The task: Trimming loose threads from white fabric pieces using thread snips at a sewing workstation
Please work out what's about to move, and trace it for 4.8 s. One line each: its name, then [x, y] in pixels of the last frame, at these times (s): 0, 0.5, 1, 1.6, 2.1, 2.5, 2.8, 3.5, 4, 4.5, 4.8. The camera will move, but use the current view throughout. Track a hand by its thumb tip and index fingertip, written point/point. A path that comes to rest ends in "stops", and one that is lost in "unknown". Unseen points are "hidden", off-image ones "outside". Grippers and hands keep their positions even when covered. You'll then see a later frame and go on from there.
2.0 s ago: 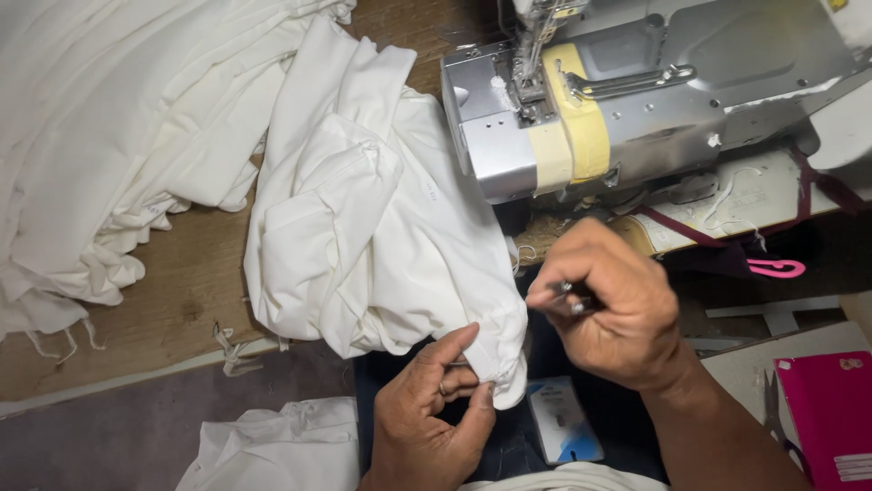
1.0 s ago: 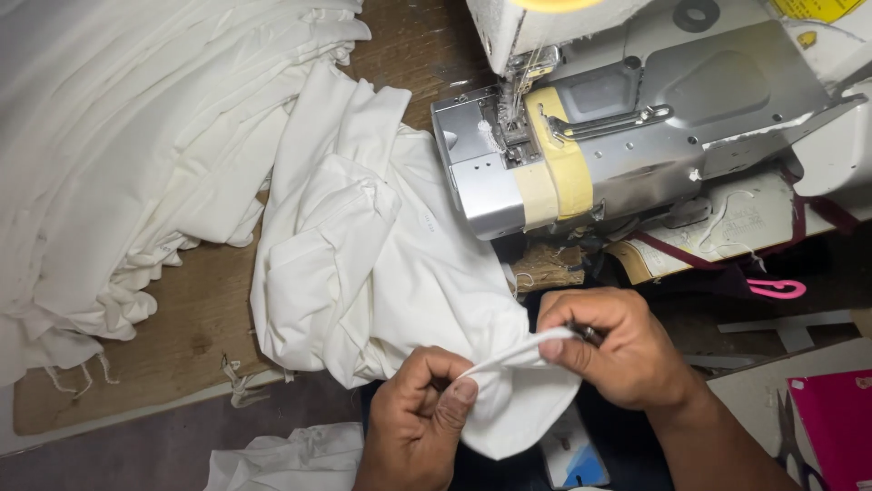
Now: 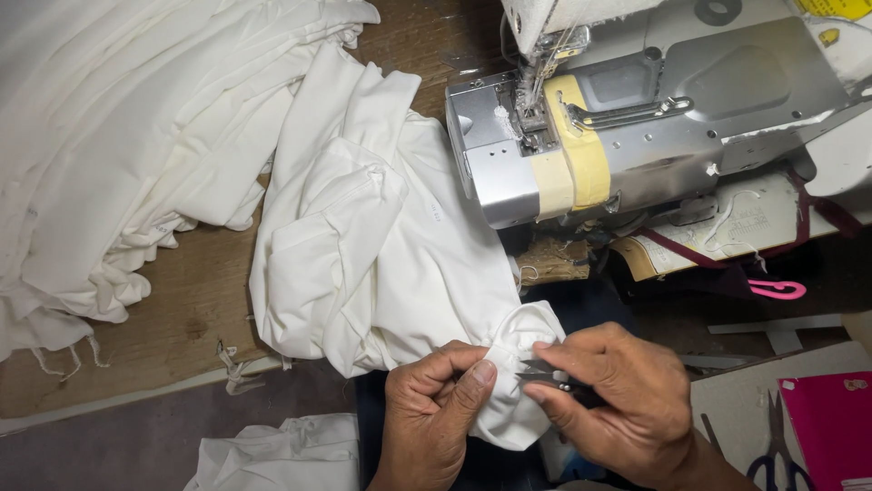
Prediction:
small metal thread snips: [561, 382] [555, 374] [552, 378] [543, 380] stops
left hand: [492, 367]/[504, 359] [493, 372]/[506, 362] [492, 371]/[506, 367] [494, 370]/[503, 372] [489, 369]/[500, 378] stops
right hand: [530, 387]/[542, 346] [528, 380]/[542, 345] [525, 378]/[538, 346] [514, 383]/[526, 351] [519, 385]/[534, 354] [518, 384]/[532, 353] [517, 385]/[531, 355] [513, 382]/[525, 352] [517, 377]/[525, 358] [520, 385]/[532, 358] [520, 384]/[534, 357]

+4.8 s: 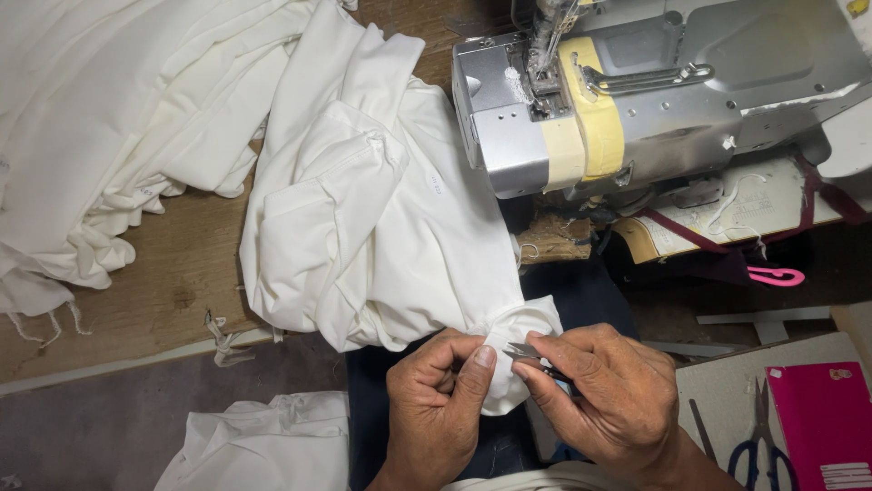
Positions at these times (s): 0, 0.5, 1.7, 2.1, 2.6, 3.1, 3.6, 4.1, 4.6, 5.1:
small metal thread snips: [544, 363] [540, 361] [555, 378] [555, 379] [554, 374] [556, 380] [555, 377] [550, 373] [551, 373] [540, 398]
right hand: [519, 362]/[534, 335] [515, 358]/[530, 336] [528, 376]/[546, 352] [527, 377]/[546, 351] [524, 372]/[544, 346] [527, 380]/[547, 354] [524, 375]/[544, 350] [520, 371]/[539, 347] [523, 371]/[542, 347] [504, 392]/[522, 365]

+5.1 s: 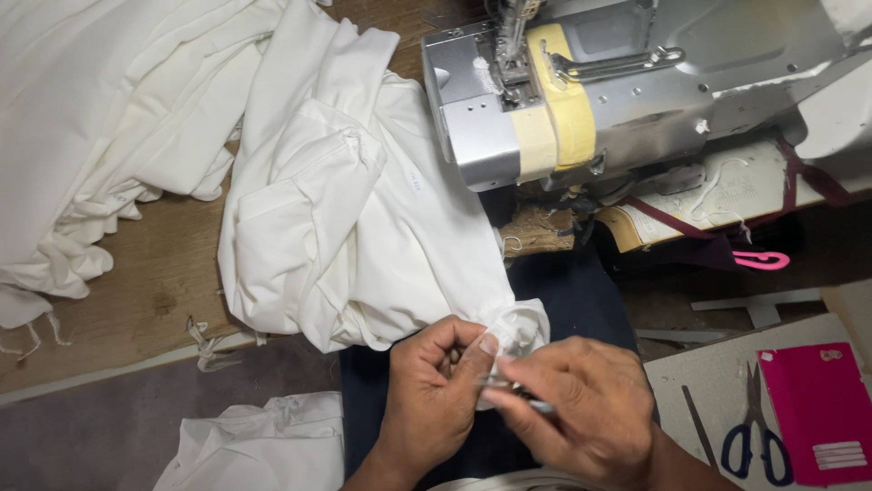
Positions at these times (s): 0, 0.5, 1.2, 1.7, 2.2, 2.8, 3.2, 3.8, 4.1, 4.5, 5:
small metal thread snips: [522, 391] [549, 313] [519, 344] [512, 358] [546, 405] [528, 307] [530, 297] [469, 415] [517, 354] [501, 355] [498, 371]
left hand: [490, 339]/[494, 357] [463, 324]/[471, 343] [462, 326]/[472, 341] [468, 329]/[474, 343] [473, 337]/[476, 354] [449, 350]/[453, 361] [450, 340]/[452, 340] [452, 353]/[427, 290] [455, 369]/[437, 301] [453, 374]/[448, 306] [457, 372]/[453, 305]
right hand: [487, 387]/[503, 359] [514, 316]/[533, 283] [494, 346]/[510, 317] [490, 354]/[503, 328] [500, 431]/[510, 386] [481, 330]/[491, 316] [486, 322]/[494, 308] [462, 403]/[453, 383] [487, 381]/[493, 325] [482, 366]/[482, 333] [479, 380]/[477, 353]

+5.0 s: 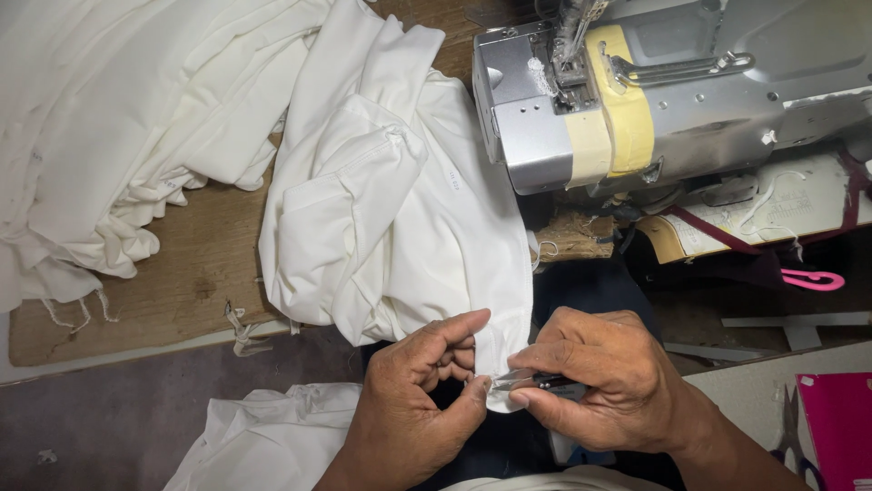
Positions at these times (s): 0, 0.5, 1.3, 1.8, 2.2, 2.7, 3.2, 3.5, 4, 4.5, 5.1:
small metal thread snips: [537, 381] [536, 366] [581, 306] [651, 256] [841, 31] [782, 18] [840, 54] stops
left hand: [489, 377]/[488, 310] [489, 379]/[489, 309] [494, 386]/[496, 321] [494, 388]/[475, 322] [503, 379]/[479, 315] [520, 380]/[482, 307] [519, 377]/[477, 306] [518, 372]/[481, 307] [518, 387]/[517, 384] [497, 383]/[495, 391] [500, 394]/[495, 409]
right hand: [513, 387]/[512, 360] [514, 375]/[514, 347] [554, 309]/[562, 284] [618, 268]/[626, 237] [849, 30]/[835, 38] [788, 12]/[778, 52] unknown

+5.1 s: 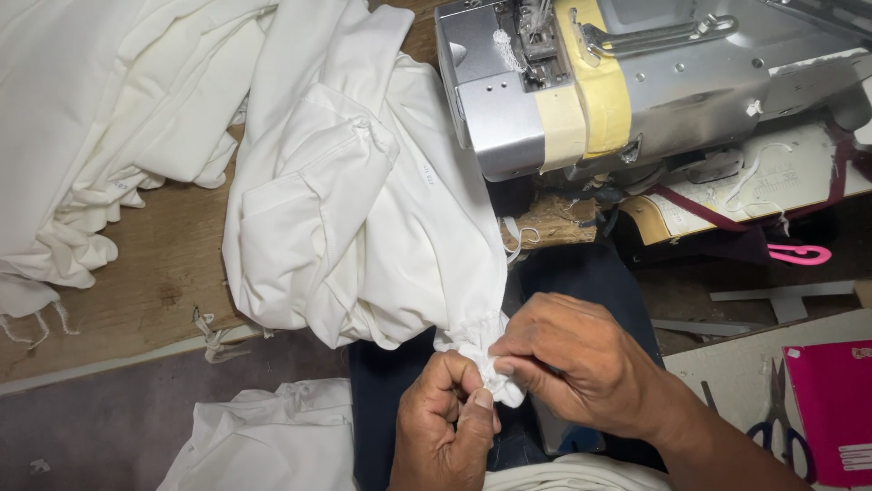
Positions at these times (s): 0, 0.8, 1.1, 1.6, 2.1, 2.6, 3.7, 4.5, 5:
left hand: [485, 389]/[481, 404] [493, 397]/[499, 376] [495, 380]/[501, 378] [485, 379]/[485, 366] [471, 414]/[469, 412] [484, 399]/[485, 388] [450, 406]/[459, 398] [528, 417]/[523, 398] [504, 405]/[499, 396]
right hand: [495, 367]/[497, 358] [507, 375]/[501, 376] [506, 388]/[495, 358] [517, 354]/[510, 374] [521, 349]/[518, 370] [540, 364]/[529, 371] [567, 384]/[551, 368] [541, 388]/[524, 398] [534, 383]/[520, 397]

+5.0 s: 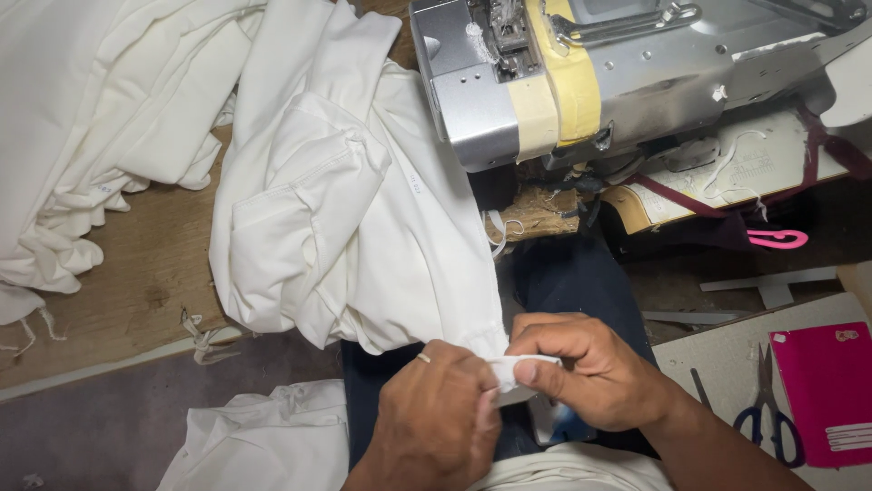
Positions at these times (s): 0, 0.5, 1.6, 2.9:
left hand: [489, 391]/[485, 383] [393, 419]/[408, 408] [427, 408]/[412, 390] [477, 437]/[481, 444]
right hand: [518, 368]/[506, 383] [527, 360]/[512, 372] [505, 363]/[499, 374] [537, 419]/[522, 407]

